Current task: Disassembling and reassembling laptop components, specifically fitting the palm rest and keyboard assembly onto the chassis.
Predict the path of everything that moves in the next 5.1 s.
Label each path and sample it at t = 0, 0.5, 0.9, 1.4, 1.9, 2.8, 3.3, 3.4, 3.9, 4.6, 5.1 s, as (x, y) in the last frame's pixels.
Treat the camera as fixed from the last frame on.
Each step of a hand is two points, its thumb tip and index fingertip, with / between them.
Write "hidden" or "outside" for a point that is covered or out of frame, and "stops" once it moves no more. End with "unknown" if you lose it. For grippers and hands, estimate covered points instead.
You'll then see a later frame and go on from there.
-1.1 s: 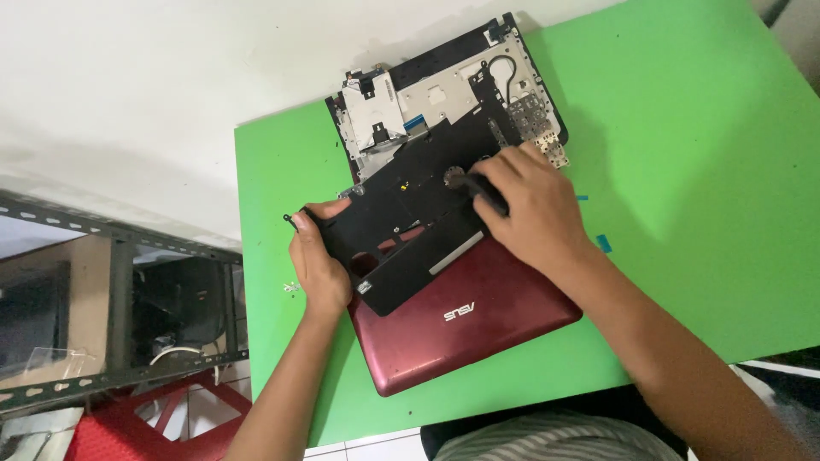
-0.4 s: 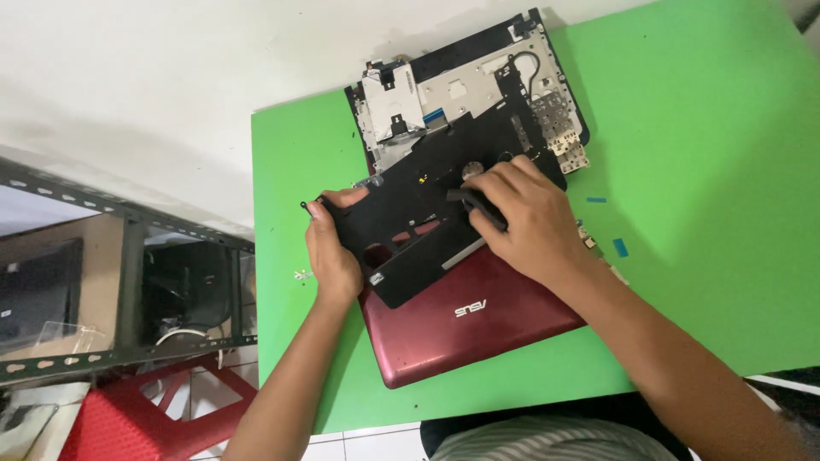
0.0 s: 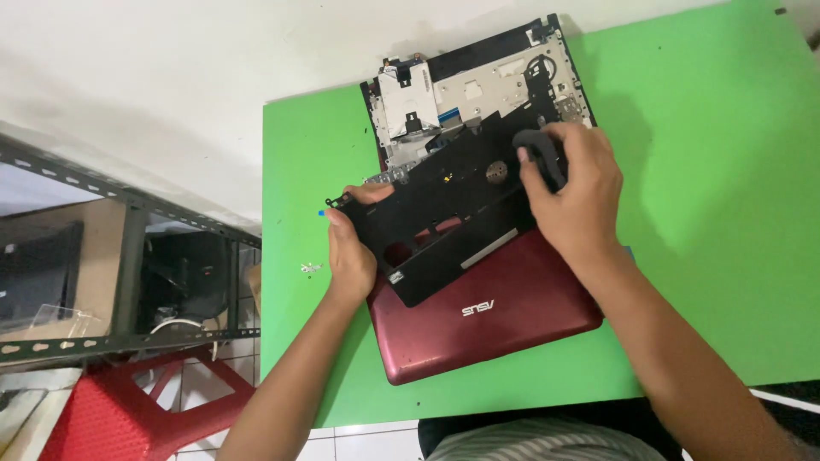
dark gray foam sponge: (541, 152) (419, 194) (403, 209) (499, 134) (433, 212) (546, 79) (485, 187) (485, 185) (555, 146) (519, 180) (595, 126)
left hand: (338, 197)/(380, 177) (319, 220)/(387, 201) (325, 213)/(387, 193) (330, 206)/(385, 196) (328, 204)/(379, 195) (336, 206)/(380, 204) (321, 206)/(373, 204) (321, 204)/(373, 199) (324, 197)/(372, 192) (323, 198)/(363, 201) (322, 199)/(362, 208)
right hand: (522, 156)/(546, 134) (411, 192)/(404, 169) (402, 202)/(390, 185) (489, 139)/(499, 123) (436, 213)/(426, 190) (538, 85)/(544, 66) (482, 192)/(479, 175) (484, 192)/(481, 173) (542, 157)/(565, 153) (519, 190)/(517, 166) (570, 132)/(591, 136)

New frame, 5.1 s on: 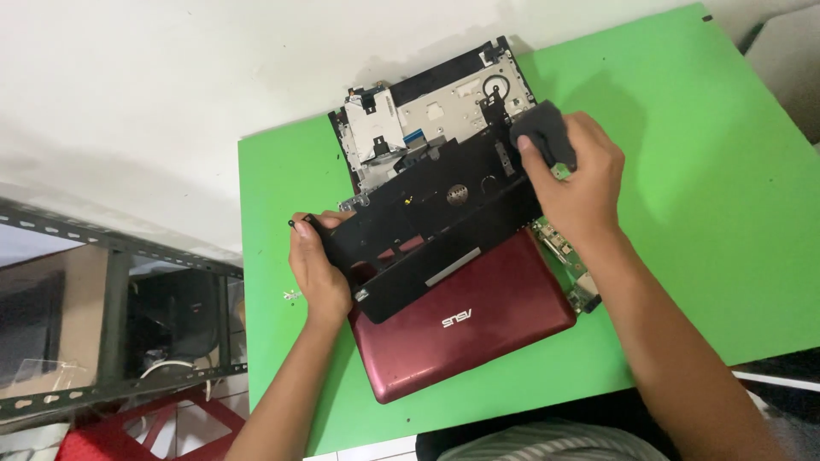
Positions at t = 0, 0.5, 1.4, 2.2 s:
dark gray foam sponge: (545, 133) (532, 138) (552, 128) (460, 218)
left hand: (290, 223)/(332, 228) (291, 222)/(332, 228) (288, 226)/(335, 224) (273, 226)/(330, 223)
right hand: (523, 140)/(542, 143) (509, 147)/(530, 152) (537, 139)/(549, 129) (452, 221)/(445, 199)

